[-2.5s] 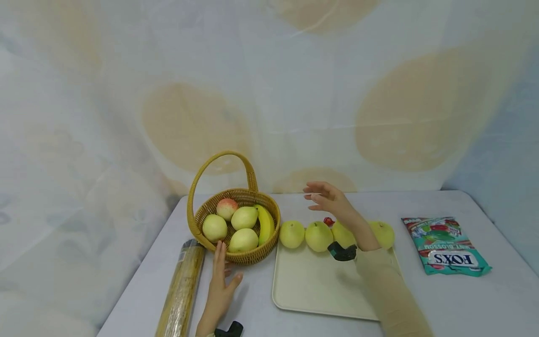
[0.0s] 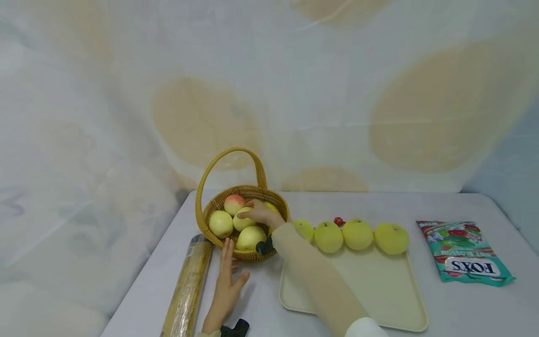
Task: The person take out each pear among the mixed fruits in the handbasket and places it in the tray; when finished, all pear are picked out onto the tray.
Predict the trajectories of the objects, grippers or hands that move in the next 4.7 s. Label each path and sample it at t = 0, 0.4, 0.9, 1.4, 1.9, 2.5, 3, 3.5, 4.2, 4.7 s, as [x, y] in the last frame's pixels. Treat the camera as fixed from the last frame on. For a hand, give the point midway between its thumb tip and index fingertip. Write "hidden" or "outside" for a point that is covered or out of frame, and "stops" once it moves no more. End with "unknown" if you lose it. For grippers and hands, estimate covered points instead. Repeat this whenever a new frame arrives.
pale yellow pear: [244, 219] [244, 219] [245, 212] [255, 201] [269, 200] [287, 211] [296, 231] [299, 246] [301, 259] [299, 262]
right hand: [244, 210] [245, 212] [243, 206] [254, 194] [271, 193] [290, 205] [299, 225] [300, 240] [297, 253] [294, 256]

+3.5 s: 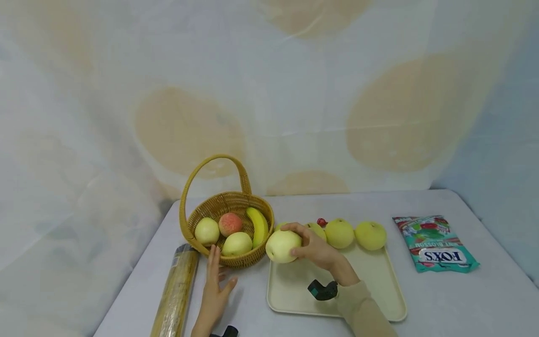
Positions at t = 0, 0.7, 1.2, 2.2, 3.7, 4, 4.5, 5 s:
pale yellow pear: [283, 246] [286, 258] [284, 262] [279, 263] stops
right hand: [286, 241] [283, 254] [280, 257] [279, 247] [247, 226] [239, 224] [228, 232] [225, 246]

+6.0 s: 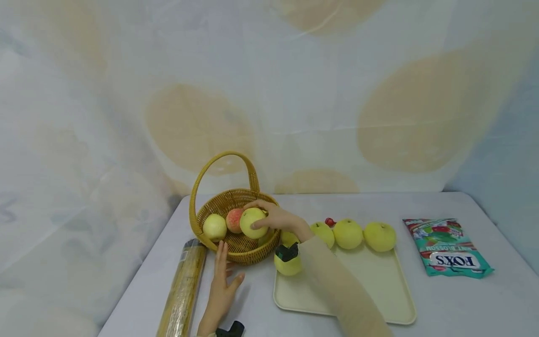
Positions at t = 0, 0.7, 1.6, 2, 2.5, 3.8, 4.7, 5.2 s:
pale yellow pear: [253, 223] [277, 214] [308, 233] [317, 249] [318, 262] [320, 260] [320, 260] hidden
right hand: [249, 218] [275, 205] [306, 226] [316, 242] [317, 258] [324, 247] [291, 204] [242, 202]

